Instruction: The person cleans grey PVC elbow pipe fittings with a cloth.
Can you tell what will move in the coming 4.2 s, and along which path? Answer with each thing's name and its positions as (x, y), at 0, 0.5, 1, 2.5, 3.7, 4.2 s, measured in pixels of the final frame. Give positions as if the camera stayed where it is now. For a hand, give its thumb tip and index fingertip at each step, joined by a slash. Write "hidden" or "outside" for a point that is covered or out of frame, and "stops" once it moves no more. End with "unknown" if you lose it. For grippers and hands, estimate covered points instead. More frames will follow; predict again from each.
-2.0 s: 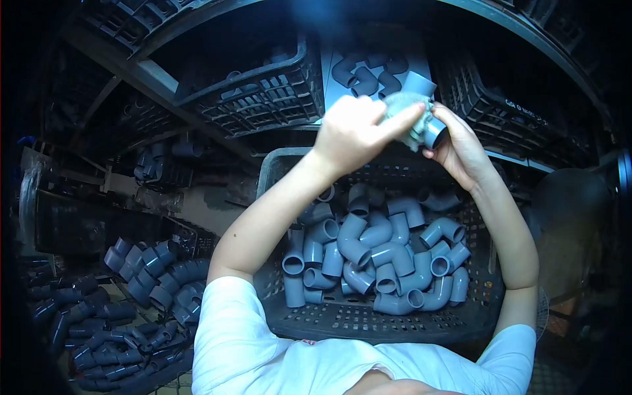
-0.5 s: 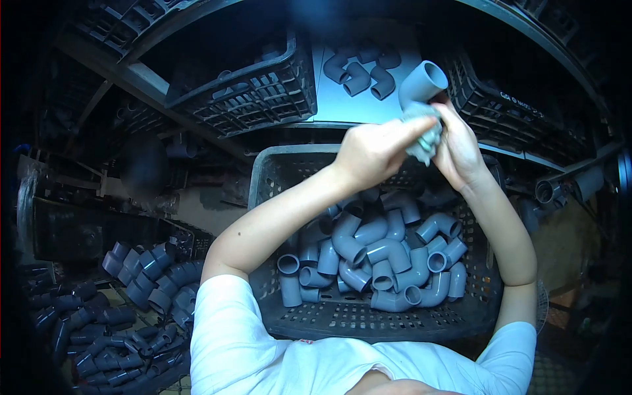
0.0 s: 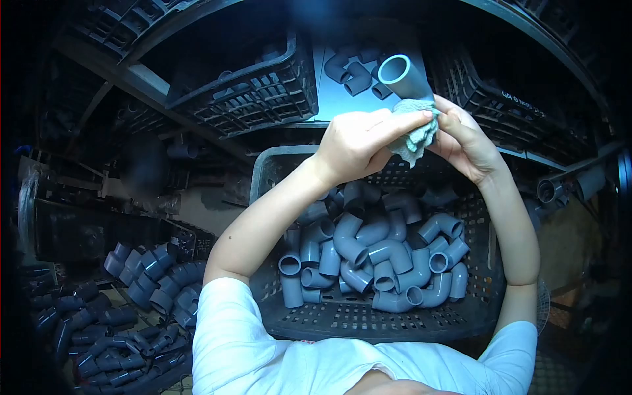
green cleaning cloth: (415, 130) (415, 115) (421, 138) (421, 129) (414, 126) (432, 158)
grey PVC elbow fitting: (411, 85) (420, 102) (423, 97) (434, 101) (433, 102) (423, 104)
left hand: (381, 134)/(417, 107) (386, 125)/(415, 87) (396, 143)/(437, 126) (396, 138)/(434, 125) (389, 139)/(423, 115) (416, 170)/(439, 158)
right hand: (434, 108)/(412, 98) (440, 86)/(410, 104) (464, 87)/(419, 78) (439, 98)/(419, 103) (433, 94)/(412, 102) (423, 89)/(424, 90)

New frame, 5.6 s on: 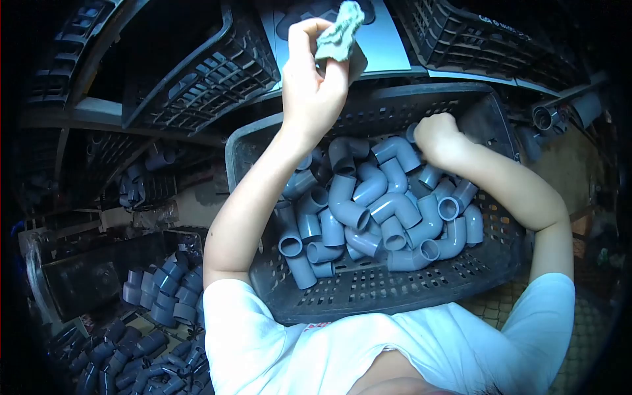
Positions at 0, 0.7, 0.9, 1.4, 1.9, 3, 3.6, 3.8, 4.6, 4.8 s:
green cleaning cloth: (339, 35) (335, 34) (360, 48) (408, 85) (401, 66) (408, 75) (407, 76) (424, 95) (394, 83) (418, 103)
grey PVC elbow fitting: (419, 134) (381, 119) (401, 40) (392, 49) (386, 49) (409, 26) (428, 47) (408, 56) (412, 81) (404, 75)
left hand: (342, 47)/(334, 30) (333, 48)/(325, 27) (343, 59)/(358, 21) (379, 97)/(425, 63) (367, 78)/(409, 41) (378, 77)/(418, 57) (369, 81)/(416, 58) (388, 96)/(441, 85) (375, 95)/(420, 91) (392, 106)/(446, 110)
right hand: (432, 149)/(429, 143) (390, 122)/(389, 120) (419, 38)/(396, 44) (411, 31)/(376, 37) (416, 32)/(379, 37) (435, 15)/(396, 19) (432, 29)/(399, 33) (414, 46)/(387, 50) (399, 66)/(378, 72) (397, 72)/(379, 71)

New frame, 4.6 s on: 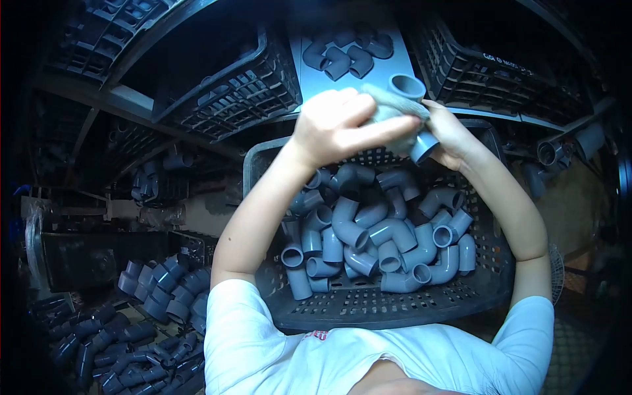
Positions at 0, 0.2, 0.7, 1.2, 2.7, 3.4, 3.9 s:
green cleaning cloth: (397, 117) (416, 135) (402, 112) (393, 100) (418, 121) (408, 119) (417, 121)
grey PVC elbow fitting: (413, 116) (408, 110) (422, 106) (415, 92) (427, 83) (409, 93) (414, 89)
left hand: (381, 126)/(417, 124) (394, 137)/(439, 141) (381, 116)/(423, 114) (381, 111)/(406, 93) (400, 130)/(429, 112) (389, 130)/(416, 106) (396, 133)/(424, 110)
right hand: (404, 102)/(387, 106) (403, 107)/(388, 105) (429, 58)/(385, 89) (426, 66)/(386, 83) (448, 66)/(408, 85) (428, 68)/(389, 78) (441, 59)/(392, 74)

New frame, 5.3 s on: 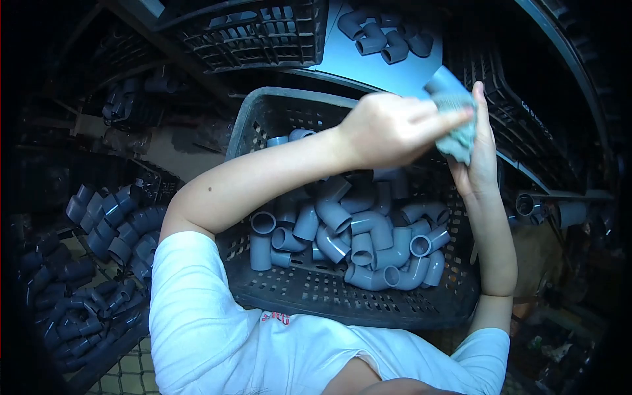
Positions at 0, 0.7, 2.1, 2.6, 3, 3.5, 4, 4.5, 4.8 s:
green cleaning cloth: (455, 128) (449, 144) (437, 123) (450, 126) (433, 85) (412, 63) (385, 38) (377, 48) (361, 58)
grey PVC elbow fitting: (450, 94) (459, 97) (469, 124) (445, 111) (435, 110) (426, 96) (411, 93) (414, 59) (419, 66)
left hand: (428, 129)/(470, 114) (427, 142)/(463, 142) (414, 124)/(458, 143) (424, 139)/(473, 128) (405, 95)/(443, 70) (389, 74)/(412, 52) (372, 49)/(384, 26) (371, 52)/(369, 37) (350, 33)/(369, 27)
right hand: (483, 90)/(444, 88) (485, 80)/(451, 83) (465, 100)/(435, 95) (471, 90)/(430, 96) (462, 85)/(432, 76) (419, 118)/(451, 63) (419, 114)/(427, 63) (419, 65)/(421, 53) (396, 45)/(400, 43)

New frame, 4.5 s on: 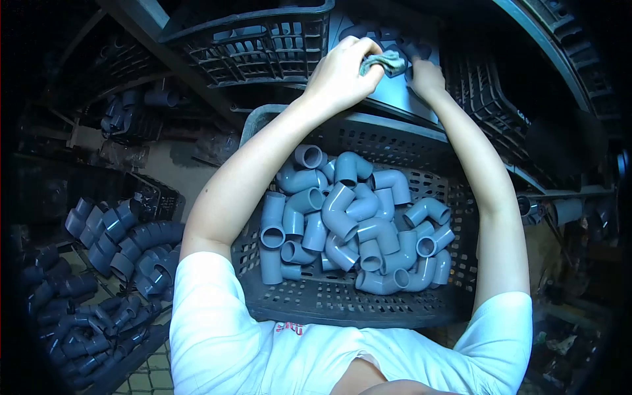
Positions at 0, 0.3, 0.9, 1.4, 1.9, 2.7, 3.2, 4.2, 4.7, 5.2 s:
green cleaning cloth: (383, 64) (368, 73) (378, 74) (402, 44) (438, 94) (443, 121) (447, 128) (455, 134) (449, 121) (457, 152)
grey PVC elbow fitting: (394, 183) (394, 183) (385, 180) (420, 153) (436, 118) (426, 90) (441, 99) (453, 103) (448, 130) (454, 117)
left hand: (378, 68)/(375, 53) (358, 49)/(374, 44) (378, 57)/(378, 72) (407, 49)/(396, 30) (416, 103)/(440, 83) (422, 124)/(458, 105) (412, 116)/(458, 113) (418, 129)/(464, 113) (435, 119)/(467, 107) (439, 148)/(475, 149)
right hand: (416, 77)/(418, 65) (398, 59)/(401, 58) (396, 192)/(394, 173) (426, 161)/(412, 132) (459, 105)/(434, 91) (428, 136)/(432, 86) (500, 106)/(442, 83) (507, 128)/(462, 82) (470, 105)/(444, 95) (476, 98)/(442, 104)

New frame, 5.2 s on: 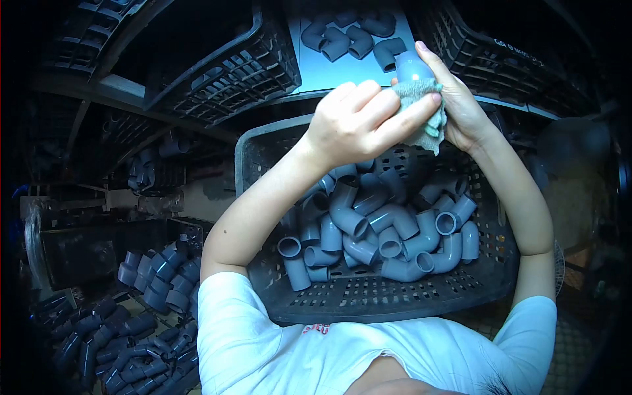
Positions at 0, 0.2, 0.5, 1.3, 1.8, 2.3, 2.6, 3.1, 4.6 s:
green cleaning cloth: (424, 115) (428, 136) (432, 152) (419, 127) (400, 102) (409, 118) (400, 98) (395, 93) (393, 71)
grey PVC elbow fitting: (415, 77) (413, 89) (418, 92) (404, 84) (420, 98) (411, 86) (406, 71) (403, 70) (401, 99)
left hand: (406, 118)/(439, 103) (410, 133)/(440, 123) (412, 151)/(443, 141) (400, 129)/(435, 115) (390, 110)/(417, 91) (389, 117)/(423, 103) (371, 104)/(412, 78) (370, 103)/(400, 73) (373, 78)/(397, 48)
right hand: (426, 46)/(398, 68) (412, 52)/(400, 74) (401, 66)/(404, 65) (423, 53)/(383, 73) (438, 42)/(387, 71) (442, 44)/(388, 56) (435, 47)/(390, 40) (436, 47)/(389, 43) (412, 69)/(391, 61)

